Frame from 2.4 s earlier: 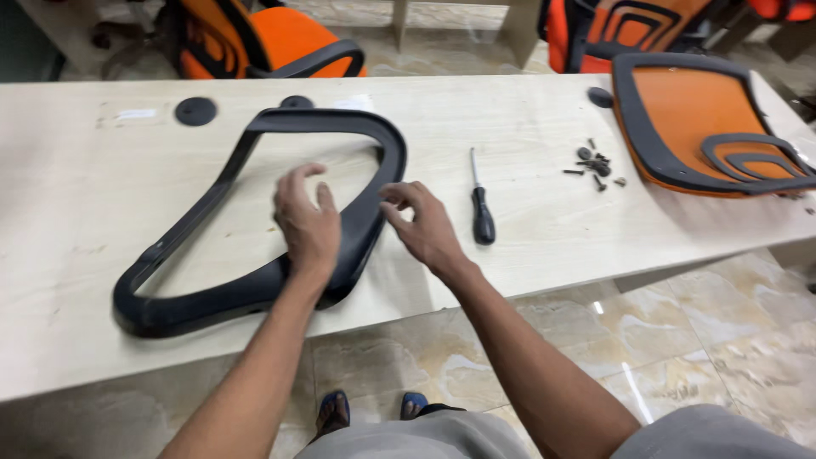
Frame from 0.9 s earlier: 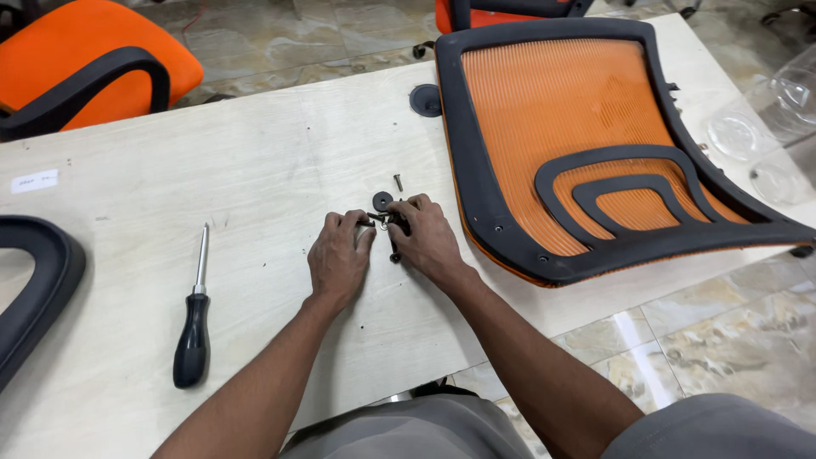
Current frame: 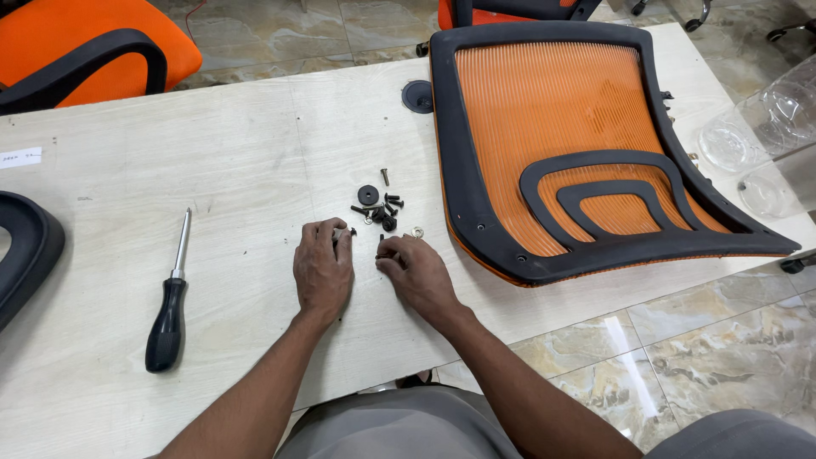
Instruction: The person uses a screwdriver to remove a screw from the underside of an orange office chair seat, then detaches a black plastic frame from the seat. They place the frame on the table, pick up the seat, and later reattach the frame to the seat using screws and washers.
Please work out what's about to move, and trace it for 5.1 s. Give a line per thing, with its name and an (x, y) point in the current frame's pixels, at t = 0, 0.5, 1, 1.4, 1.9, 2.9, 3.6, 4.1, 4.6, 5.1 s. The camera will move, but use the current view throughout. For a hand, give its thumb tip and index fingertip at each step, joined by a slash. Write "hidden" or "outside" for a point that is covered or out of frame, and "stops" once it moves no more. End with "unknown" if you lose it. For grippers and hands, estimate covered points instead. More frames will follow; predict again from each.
long black bolt: (381, 240) (382, 246) (384, 258) stops
brass-coloured bolt: hidden hidden hidden hidden hidden (410, 250) (411, 252) (400, 247) (359, 201) (366, 228)
short black screw: (349, 232) (351, 235) (342, 236) (337, 232) (338, 235) (341, 234) (349, 237) (341, 236) (332, 234) (323, 233)
left hand: (348, 234)/(341, 228) (362, 262)/(358, 241) (340, 244)/(337, 240) (339, 245)/(335, 235) (343, 244)/(336, 236) (360, 238)/(347, 227) (370, 233)/(363, 228) (367, 236)/(359, 243) (348, 238)/(341, 245) (335, 229)/(342, 236)
right hand: (376, 264)/(380, 256) (382, 257)/(378, 249) (381, 243)/(379, 237) (392, 225)/(396, 218) (388, 205)/(390, 202) (418, 264)/(414, 260) (418, 259)/(415, 258) (408, 243)/(404, 233) (356, 185)/(356, 187) (374, 219)/(374, 217)

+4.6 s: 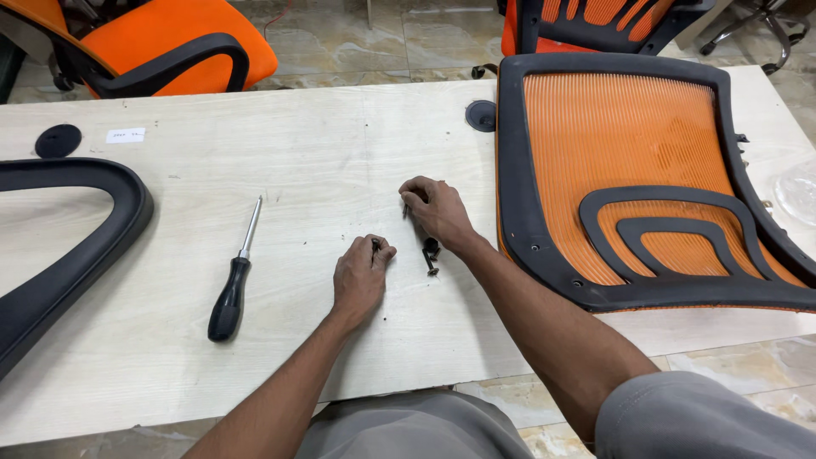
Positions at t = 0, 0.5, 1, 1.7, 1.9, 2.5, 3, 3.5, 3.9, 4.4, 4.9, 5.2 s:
brass-coloured bolt: (405, 212) (412, 238) (410, 232) (410, 224) (410, 219) (413, 219) (421, 223) (407, 245) (396, 262) hidden hidden hidden
short black screw: (377, 241) (369, 239) (378, 221) (383, 221) (383, 220) (385, 226) (382, 232) hidden hidden hidden hidden hidden
left hand: (392, 246)/(385, 252) (381, 236)/(386, 244) (400, 222)/(402, 220) (405, 220)/(407, 214) (406, 220)/(408, 210) (409, 225)/(413, 215) (400, 227)/(410, 226) (375, 233)/(380, 244) (382, 240)/(380, 247) (406, 267)/(401, 254) (415, 274)/(414, 264) (413, 273)/(411, 264)
right hand: (405, 196)/(404, 198) (421, 230)/(420, 228) (416, 240)/(414, 232) (414, 229)/(414, 226) (411, 228)/(414, 223) (408, 226)/(411, 218) (419, 230)/(421, 228) (386, 290)/(389, 292) (407, 285)/(405, 271) (434, 277)/(437, 259) (428, 284)/(435, 266) (436, 276)/(440, 263)

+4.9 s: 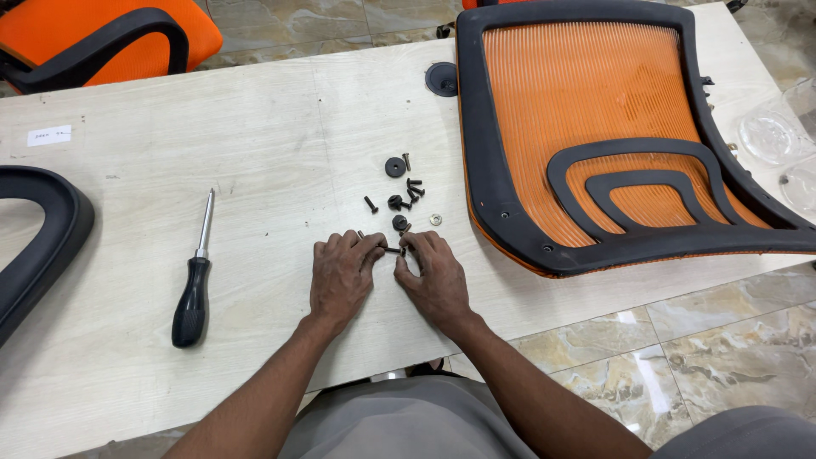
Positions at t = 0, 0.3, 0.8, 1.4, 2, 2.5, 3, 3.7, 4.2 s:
left hand: (383, 253)/(382, 243) (381, 252)/(379, 243) (378, 248)/(376, 238) (370, 241)/(369, 229) (365, 241)/(366, 227) (363, 240)/(363, 226) (353, 243)/(358, 227) (329, 252)/(334, 244) (181, 330)/(211, 320)
right hand: (398, 262)/(404, 243) (404, 254)/(408, 240) (435, 225)/(438, 211) (429, 224)/(431, 225) (427, 218)/(425, 223) (404, 235)/(414, 221) (406, 241)/(415, 231) (354, 250)/(360, 239) (199, 335)/(196, 326)

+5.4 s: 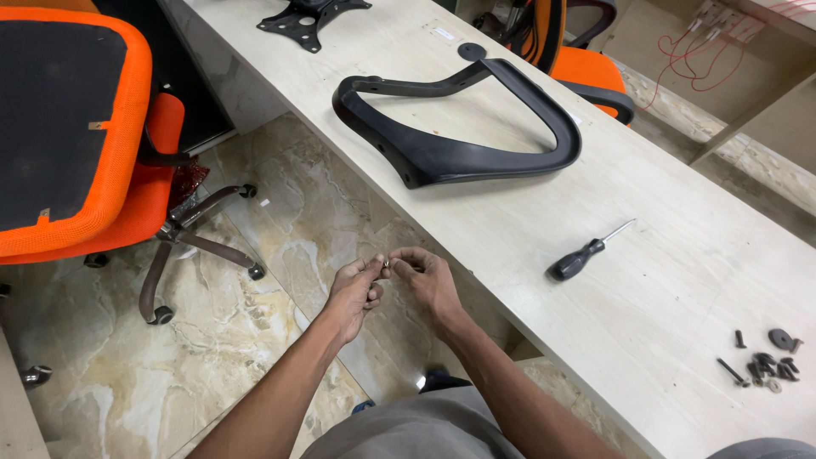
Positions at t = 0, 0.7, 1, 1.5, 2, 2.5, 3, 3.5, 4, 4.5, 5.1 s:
black plastic armrest frame: (459, 125) (459, 125) (464, 128) (444, 121) (362, 117) (155, 141) (69, 189) (97, 162) (106, 137) (106, 155) (98, 150)
left hand: (380, 255)/(384, 267) (312, 140)/(316, 135) (315, 92)/(326, 113) (339, 81)/(347, 97) (221, 104)/(240, 126) (64, 172)/(92, 207) outside/(17, 231) (34, 159)/(48, 189) (57, 158)/(59, 185) (55, 172)/(46, 183) (49, 167)/(45, 179)
right hand: (395, 259)/(392, 260) (369, 96)/(381, 97) (350, 109)/(365, 101) (338, 109)/(349, 123) (291, 49)/(286, 59) (68, 105)/(85, 118) (39, 151)/(35, 166) (72, 133)/(80, 144) (75, 127)/(88, 138) (79, 138)/(97, 145) (120, 150)/(153, 161)

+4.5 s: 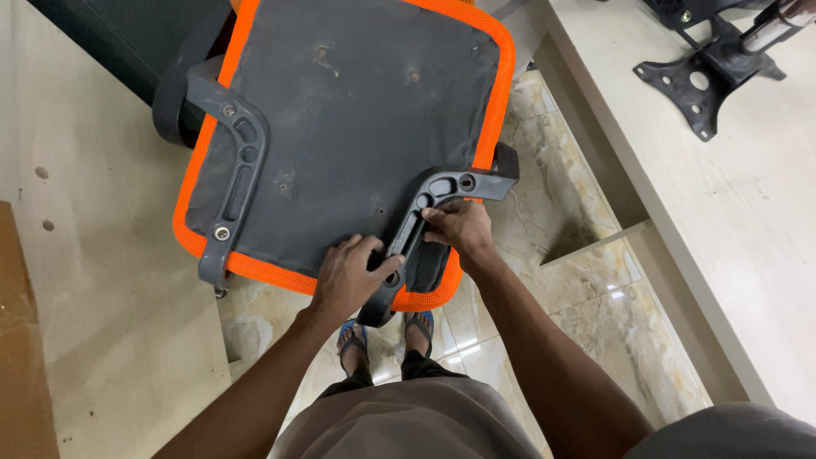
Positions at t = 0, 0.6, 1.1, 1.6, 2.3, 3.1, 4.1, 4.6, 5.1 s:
black plastic armrest frame: (431, 223) (420, 210) (428, 187) (429, 199) (411, 202) (406, 204) (412, 204) (413, 201) (430, 203)
orange chair seat with black underside: (351, 140) (351, 140) (330, 125) (344, 128) (342, 133) (342, 139) (347, 142) (353, 139) (366, 146)
left hand: (397, 259)/(376, 256) (383, 235)/(372, 245) (401, 226)/(390, 235) (399, 234)/(382, 235) (377, 235)/(367, 240) (373, 237)/(363, 239) (385, 237)/(370, 240) (366, 213)/(360, 228) (305, 242)/(302, 257)
right hand: (424, 209)/(431, 215) (460, 239)/(469, 239) (441, 243)/(422, 250) (453, 242)/(431, 251) (448, 198)/(440, 199) (475, 190)/(445, 200) (482, 191)/(452, 197) (485, 199)/(457, 204) (443, 263)/(437, 266)

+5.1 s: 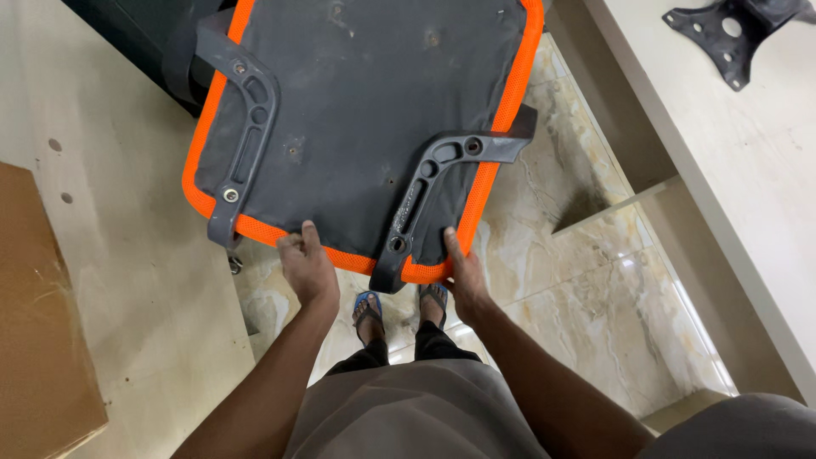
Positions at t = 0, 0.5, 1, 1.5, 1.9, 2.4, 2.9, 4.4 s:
black plastic armrest frame: (431, 176) (431, 176) (428, 164) (435, 158) (439, 156) (441, 160) stops
orange chair seat with black underside: (361, 121) (350, 131) (333, 130) (333, 123) (337, 118) (338, 121) (347, 121) (347, 122)
left hand: (310, 225)/(308, 241) (351, 234)/(360, 254) (348, 235)/(355, 257) (349, 231)/(356, 252) (351, 228)/(360, 245) (355, 228)/(363, 253) (360, 231)/(365, 260) (361, 228)/(366, 261)
right hand: (451, 233)/(445, 238) (372, 295)/(423, 276) (377, 276)/(407, 272) (390, 274)/(410, 272) (391, 271)/(428, 272) (406, 246)/(465, 223) (411, 217)/(455, 173) (405, 274)/(477, 232)

